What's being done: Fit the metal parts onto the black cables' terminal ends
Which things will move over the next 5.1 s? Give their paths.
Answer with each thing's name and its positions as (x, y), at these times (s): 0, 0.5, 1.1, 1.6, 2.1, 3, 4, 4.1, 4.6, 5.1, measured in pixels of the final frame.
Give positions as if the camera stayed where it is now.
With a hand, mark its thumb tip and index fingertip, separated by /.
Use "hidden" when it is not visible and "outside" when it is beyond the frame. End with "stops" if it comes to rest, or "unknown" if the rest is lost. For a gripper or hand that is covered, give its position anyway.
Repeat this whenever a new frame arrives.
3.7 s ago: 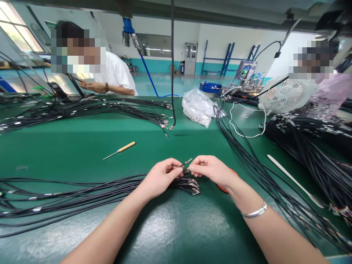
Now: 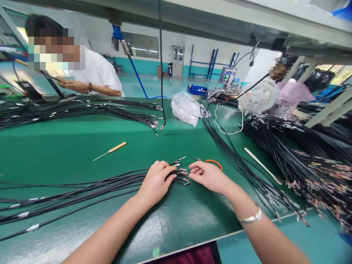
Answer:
bundle of black cables: (96, 191) (106, 181) (108, 182) (112, 177) (111, 177) (104, 181) (119, 179) (121, 178) stops
left hand: (176, 174)/(178, 170) (172, 166)/(173, 171) (172, 167)/(171, 172) (170, 170)/(174, 166) (167, 172)/(173, 168) (168, 172)/(173, 169) (169, 166)/(171, 156) (170, 166)/(172, 157) (170, 167)/(172, 159) (169, 168)/(179, 163)
right hand: (191, 176)/(189, 172) (185, 162)/(183, 159) (184, 158)/(182, 164) (185, 160)/(184, 161) (185, 165)/(183, 161) (183, 171)/(180, 169) (188, 178)/(189, 177) (187, 178)/(188, 176) (187, 171)/(186, 170) (187, 170)/(187, 167)

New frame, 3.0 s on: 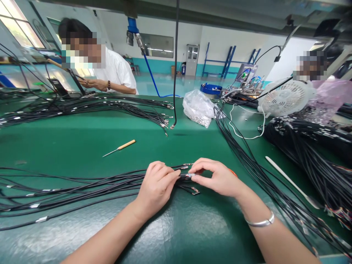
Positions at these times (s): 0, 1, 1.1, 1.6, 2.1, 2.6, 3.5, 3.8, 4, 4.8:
bundle of black cables: (99, 188) (112, 184) (113, 184) (113, 185) (111, 185) (107, 185) (112, 184) stops
left hand: (176, 176)/(181, 174) (177, 169)/(179, 158) (178, 170)/(180, 159) (178, 170)/(181, 162) (177, 172)/(189, 167) (188, 180)/(193, 180) (188, 178)/(189, 180) (187, 177)/(189, 179) (187, 177)/(189, 179) (197, 183)/(200, 187)
right hand: (193, 178)/(190, 176) (198, 185)/(198, 183) (196, 184)/(197, 183) (197, 177)/(196, 176) (198, 176)/(198, 172) (197, 181)/(195, 178) (201, 186)/(202, 188) (200, 182)/(203, 186) stops

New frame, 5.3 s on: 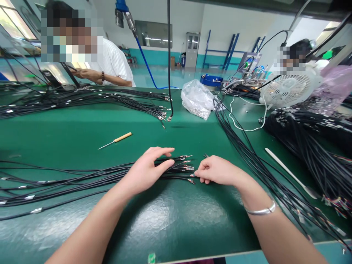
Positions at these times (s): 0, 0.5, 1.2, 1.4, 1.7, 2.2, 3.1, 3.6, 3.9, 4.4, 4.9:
left hand: (175, 165)/(176, 153) (175, 178)/(172, 158) (173, 164)/(174, 163) (175, 161)/(174, 164) (174, 159)/(172, 162) (174, 160)/(173, 163) (179, 161)/(183, 162) (180, 160)/(183, 162) (179, 160)/(181, 162) (177, 157)/(179, 158) (180, 161)/(183, 163)
right hand: (195, 174)/(201, 180) (187, 176)/(185, 151) (189, 173)/(187, 176) (190, 167)/(190, 173) (186, 159)/(184, 159) (183, 161)/(182, 160) (183, 160)/(185, 163) (184, 159)/(185, 163) (184, 159)/(185, 162) (187, 160)/(186, 164) (184, 158)/(185, 163)

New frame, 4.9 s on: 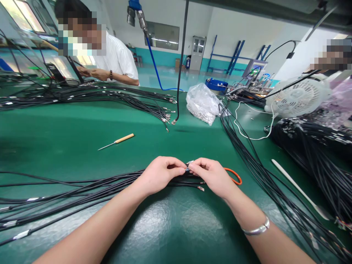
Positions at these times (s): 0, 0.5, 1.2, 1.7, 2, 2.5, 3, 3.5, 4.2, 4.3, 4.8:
bundle of black cables: (99, 190) (98, 189) (104, 187) (106, 186) (104, 186) (102, 187) (102, 186) (103, 188) stops
left hand: (186, 170)/(188, 172) (183, 168)/(187, 170) (181, 164)/(182, 155) (180, 164)/(183, 163) (180, 163)/(182, 161) (179, 160)/(180, 159) (179, 159)/(179, 158) (179, 159)/(179, 158) (182, 165)/(183, 157) (181, 163)/(183, 157) (179, 165)/(180, 153)
right hand: (190, 166)/(190, 171) (192, 168)/(192, 166) (205, 159)/(203, 158) (205, 166)/(203, 165) (200, 171)/(196, 172) (200, 170)/(199, 170) (202, 169)/(199, 171) (201, 166)/(201, 169) (204, 163)/(204, 163) (204, 164)/(205, 164) (203, 166)/(204, 159)

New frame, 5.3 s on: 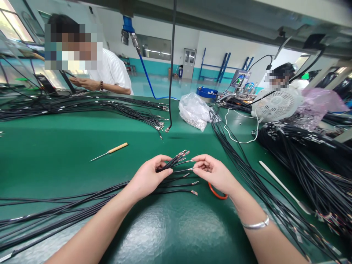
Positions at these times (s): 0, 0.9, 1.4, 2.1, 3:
bundle of black cables: (96, 199) (96, 199) (97, 200) (96, 199) (90, 204)
left hand: (173, 170)/(174, 163) (174, 171)/(175, 167) (176, 173)/(176, 170) (175, 174)/(176, 170) (176, 175)/(176, 177)
right hand: (195, 170)/(193, 163) (193, 171)/(191, 172) (188, 172)/(186, 170) (187, 172)/(187, 173) (183, 170)/(185, 175)

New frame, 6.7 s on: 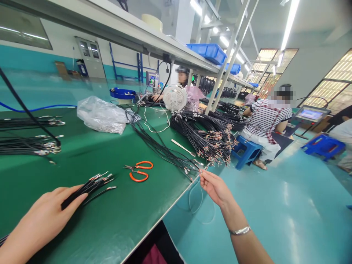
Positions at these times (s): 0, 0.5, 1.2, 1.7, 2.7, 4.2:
bundle of black cables: (63, 204) (56, 208) (59, 206) (60, 206) (41, 218) (44, 218)
right hand: (203, 174)/(200, 170) (205, 176)/(203, 174) (197, 180)/(195, 178) (192, 183)/(191, 181) (185, 176)/(184, 173) (187, 174)/(188, 171)

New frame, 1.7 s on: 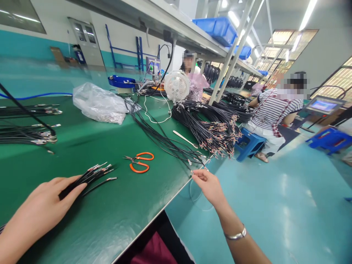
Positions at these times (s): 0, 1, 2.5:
bundle of black cables: (59, 195) (39, 208) (42, 207)
right hand: (194, 175)/(193, 173) (186, 169)/(186, 165) (189, 166)/(189, 163)

